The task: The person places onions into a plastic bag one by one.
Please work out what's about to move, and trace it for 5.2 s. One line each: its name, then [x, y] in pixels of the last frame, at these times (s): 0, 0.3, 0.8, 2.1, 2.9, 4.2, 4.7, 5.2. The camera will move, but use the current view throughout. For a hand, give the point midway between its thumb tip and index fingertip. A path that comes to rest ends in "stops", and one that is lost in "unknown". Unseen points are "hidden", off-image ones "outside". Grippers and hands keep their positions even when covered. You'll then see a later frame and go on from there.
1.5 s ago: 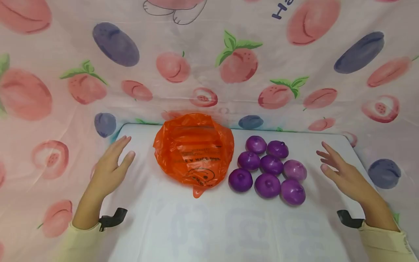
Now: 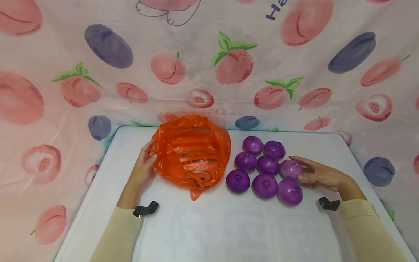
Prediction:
pale purple onion: [291, 170] [291, 170] [291, 170] [292, 163] [263, 149] [207, 141] [193, 140] [186, 139]
right hand: [294, 167] [294, 167] [294, 168] [292, 160] [261, 146] [205, 136] [191, 135] [183, 134]

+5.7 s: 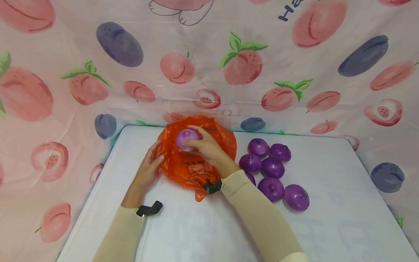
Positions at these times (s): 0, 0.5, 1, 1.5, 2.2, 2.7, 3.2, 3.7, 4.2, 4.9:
right hand: [186, 134] [182, 137] [182, 140] [183, 142] [188, 140] [185, 141] [188, 137] [185, 132] [215, 121] [248, 120]

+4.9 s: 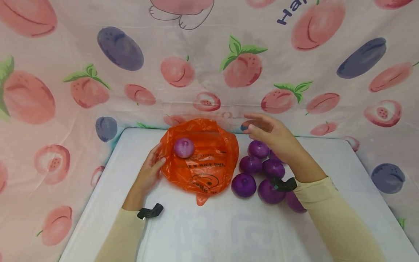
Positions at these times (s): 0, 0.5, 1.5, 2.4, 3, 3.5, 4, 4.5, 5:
right hand: [248, 122] [270, 126] [289, 137] [284, 147] [281, 150] [281, 152] [282, 152] [283, 152] [279, 149]

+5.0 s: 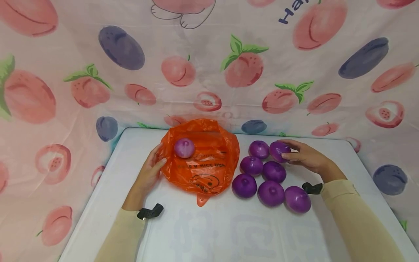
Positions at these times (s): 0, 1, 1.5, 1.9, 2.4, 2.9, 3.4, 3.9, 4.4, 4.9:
dark purple onion: [280, 151] [262, 145] [251, 144] [239, 145] [223, 145] [208, 145] [198, 145] [195, 145] [196, 146] [198, 148]
right hand: [281, 149] [263, 142] [251, 140] [238, 141] [222, 141] [206, 141] [197, 141] stops

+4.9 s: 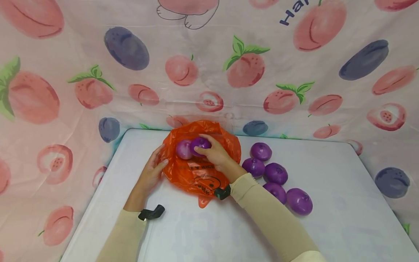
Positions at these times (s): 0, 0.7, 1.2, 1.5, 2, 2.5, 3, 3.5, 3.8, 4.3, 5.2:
right hand: [198, 141] [200, 143] [201, 144] [202, 142] [202, 143] [199, 141] [194, 139] [200, 133] [206, 131] [224, 133] [267, 153]

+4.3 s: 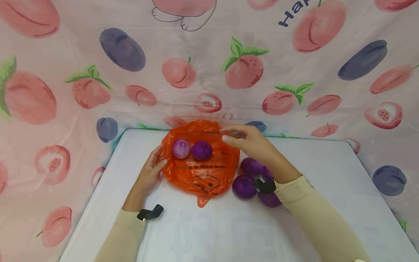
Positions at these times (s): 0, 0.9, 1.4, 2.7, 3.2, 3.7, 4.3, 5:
purple onion: [298, 199] [298, 199] [298, 199] [297, 201] [297, 201] [297, 198] [296, 191] [282, 174]
right hand: [222, 136] [266, 155] [286, 165] [295, 191] [295, 191] [296, 188] [295, 182] [282, 166]

